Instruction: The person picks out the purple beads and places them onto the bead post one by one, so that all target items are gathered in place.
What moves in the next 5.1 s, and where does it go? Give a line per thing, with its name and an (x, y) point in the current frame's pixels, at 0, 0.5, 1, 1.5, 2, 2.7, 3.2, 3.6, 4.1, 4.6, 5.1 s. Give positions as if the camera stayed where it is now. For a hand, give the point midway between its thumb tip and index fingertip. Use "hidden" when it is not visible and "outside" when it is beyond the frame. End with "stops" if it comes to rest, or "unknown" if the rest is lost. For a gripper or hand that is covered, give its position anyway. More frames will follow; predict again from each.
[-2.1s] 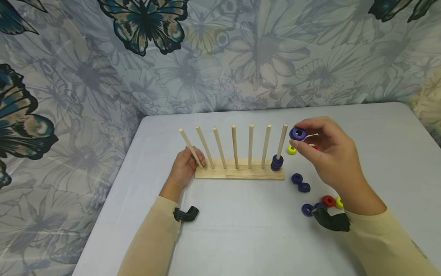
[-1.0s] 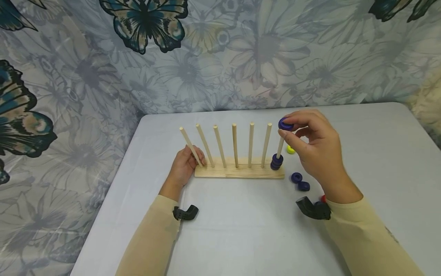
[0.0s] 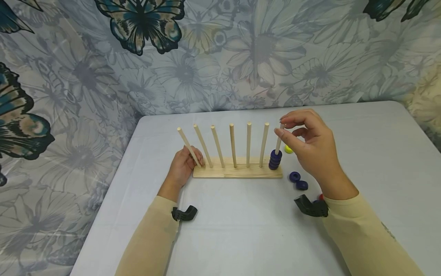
purple ring bead: (302, 186) (302, 186) (302, 186) (302, 186) (302, 186) (302, 186) (301, 185) (303, 179) (303, 177) (304, 173) (302, 172)
right hand: (287, 127) (288, 126) (288, 127) (289, 131) (299, 148) (307, 164) (303, 176) (305, 179) (305, 177) (307, 174) (304, 173)

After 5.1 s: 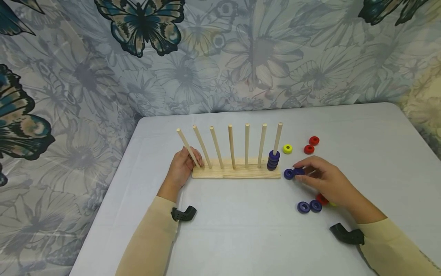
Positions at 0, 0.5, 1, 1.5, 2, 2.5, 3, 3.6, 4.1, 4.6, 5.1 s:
purple ring bead: (299, 172) (302, 166) (300, 156) (291, 144) (282, 132) (281, 119) (277, 120) (277, 121) (280, 123) (281, 123) (275, 151)
right hand: (302, 173) (305, 168) (304, 159) (297, 148) (289, 133) (285, 120) (282, 122) (282, 122) (285, 127) stops

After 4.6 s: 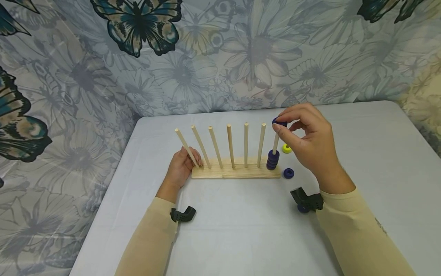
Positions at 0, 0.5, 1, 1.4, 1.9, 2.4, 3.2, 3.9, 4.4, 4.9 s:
purple ring bead: (280, 123) (274, 151) stops
purple ring bead: (315, 204) (315, 204) (315, 204) (315, 204) (315, 204) (315, 204) (315, 204) (316, 200) (315, 195) (312, 190)
purple ring bead: (302, 209) (302, 209) (302, 209) (302, 209) (302, 209) (302, 209) (303, 206) (296, 199) stops
right hand: (284, 125) (285, 126) (285, 125) (285, 127) (299, 142) (305, 162) (304, 198) (307, 205) (311, 200) (310, 193)

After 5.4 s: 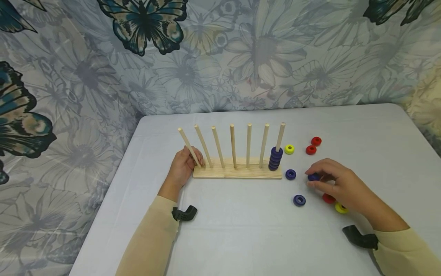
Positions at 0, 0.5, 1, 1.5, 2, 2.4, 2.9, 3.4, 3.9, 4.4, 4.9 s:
purple ring bead: (314, 177) (314, 165) (306, 152) (296, 142) (287, 134) (284, 127) (282, 126) (278, 149) stops
right hand: (314, 181) (318, 168) (309, 155) (301, 145) (294, 139) (292, 132) (288, 131) (288, 130) (289, 129) (290, 129) (296, 144)

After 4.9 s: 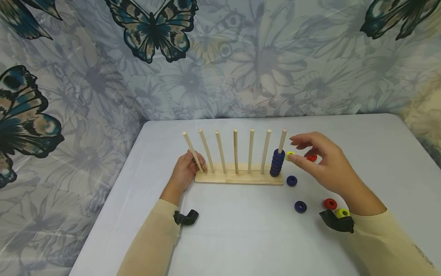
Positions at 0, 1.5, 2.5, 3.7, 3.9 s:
purple ring bead: (300, 206) (300, 206) (304, 197) (308, 161) (305, 154)
right hand: (298, 149) (314, 210) (307, 200) (311, 166) (309, 159)

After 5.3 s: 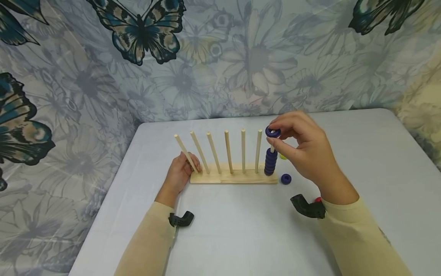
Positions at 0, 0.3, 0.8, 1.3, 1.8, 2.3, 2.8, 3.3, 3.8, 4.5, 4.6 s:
purple ring bead: (273, 132) (276, 129) (273, 148) stops
right hand: (278, 136) (279, 133) (281, 134) (282, 134) (283, 133) (286, 137) (300, 151) (295, 167) (291, 180) stops

